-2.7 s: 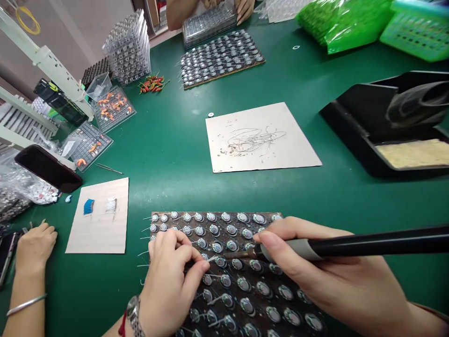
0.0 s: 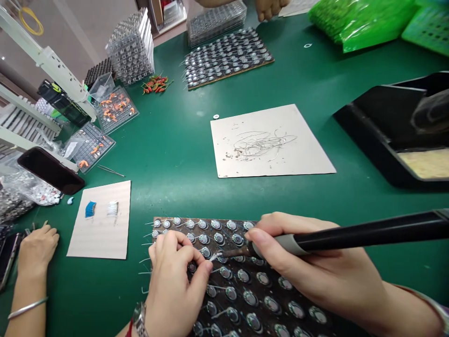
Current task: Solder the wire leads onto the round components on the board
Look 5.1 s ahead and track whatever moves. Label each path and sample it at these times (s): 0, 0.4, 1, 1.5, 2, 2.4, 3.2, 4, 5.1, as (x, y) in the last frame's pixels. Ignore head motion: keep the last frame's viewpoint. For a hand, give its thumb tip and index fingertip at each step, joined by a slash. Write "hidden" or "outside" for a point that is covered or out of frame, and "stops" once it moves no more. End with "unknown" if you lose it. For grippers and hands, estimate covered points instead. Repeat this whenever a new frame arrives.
black soldering iron with grey grip: (333, 239) (361, 228) (332, 200) (328, 201) (335, 200) (333, 201) (331, 201) (331, 202) (334, 203)
left hand: (203, 258)/(204, 270) (201, 259)/(203, 270) (201, 241)/(201, 250) (201, 241)/(202, 251) (199, 243)/(202, 251) (198, 241)/(203, 250) stops
right hand: (250, 229)/(263, 255) (282, 211)/(284, 235) (249, 199)/(254, 221) (246, 205)/(253, 226) (253, 198)/(259, 221) (257, 199)/(264, 222) (251, 198)/(257, 222) (247, 204)/(253, 224) (260, 197)/(263, 219)

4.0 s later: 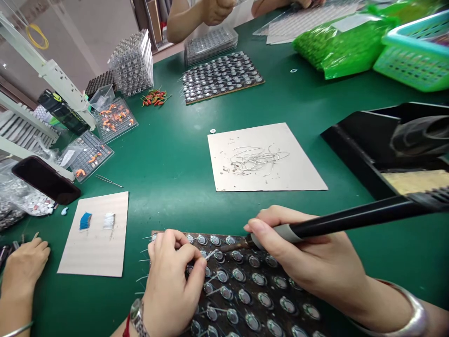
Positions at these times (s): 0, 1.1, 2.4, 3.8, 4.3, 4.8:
black soldering iron with grey grip: (330, 224) (333, 226) (336, 206) (332, 208) (431, 225) (440, 215)
left hand: (197, 257)/(202, 267) (197, 257)/(202, 267) (196, 242)/(198, 251) (196, 242)/(198, 252) (194, 241)/(196, 252) (228, 258)/(233, 267)
right hand: (248, 222)/(254, 243) (261, 215)/(264, 238) (252, 204)/(259, 228) (246, 205)/(254, 230) (312, 207)/(309, 234) (311, 200)/(307, 229)

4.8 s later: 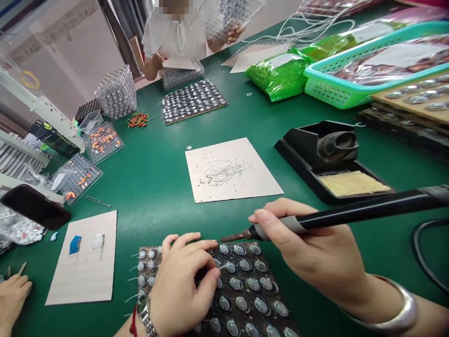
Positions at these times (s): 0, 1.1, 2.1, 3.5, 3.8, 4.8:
black soldering iron with grey grip: (330, 217) (307, 220) (304, 220) (316, 232) (312, 232) (312, 234)
left hand: (209, 269)/(214, 278) (197, 257)/(197, 268) (198, 256)/(198, 269) (199, 266)/(200, 275) (201, 266)/(200, 277) unknown
right hand: (254, 211)/(260, 236) (235, 218)/(241, 239) (238, 216)/(243, 237) (242, 228)/(252, 251) (239, 227)/(251, 254) (244, 229)/(253, 252)

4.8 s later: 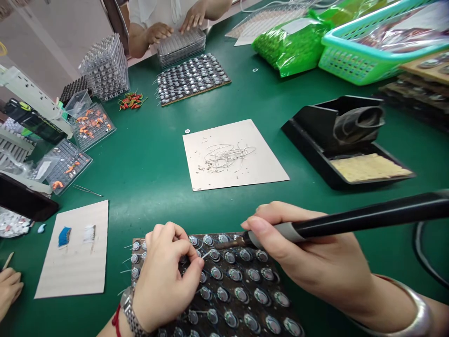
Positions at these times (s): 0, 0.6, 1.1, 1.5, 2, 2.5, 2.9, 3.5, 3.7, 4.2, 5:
black soldering iron with grey grip: (330, 225) (369, 268) (343, 266) (340, 265) (339, 269) (396, 314) outside (372, 331) (368, 329) (367, 325) (400, 297)
right hand: (247, 219)/(257, 244) (271, 241)/(282, 272) (250, 245)/(263, 274) (248, 246)/(264, 278) (247, 249)/(260, 276) (306, 269)/(301, 285) (276, 290)/(285, 318) (266, 286)/(282, 316) (263, 285)/(276, 314) (260, 281)/(277, 313) (321, 265)/(301, 265)

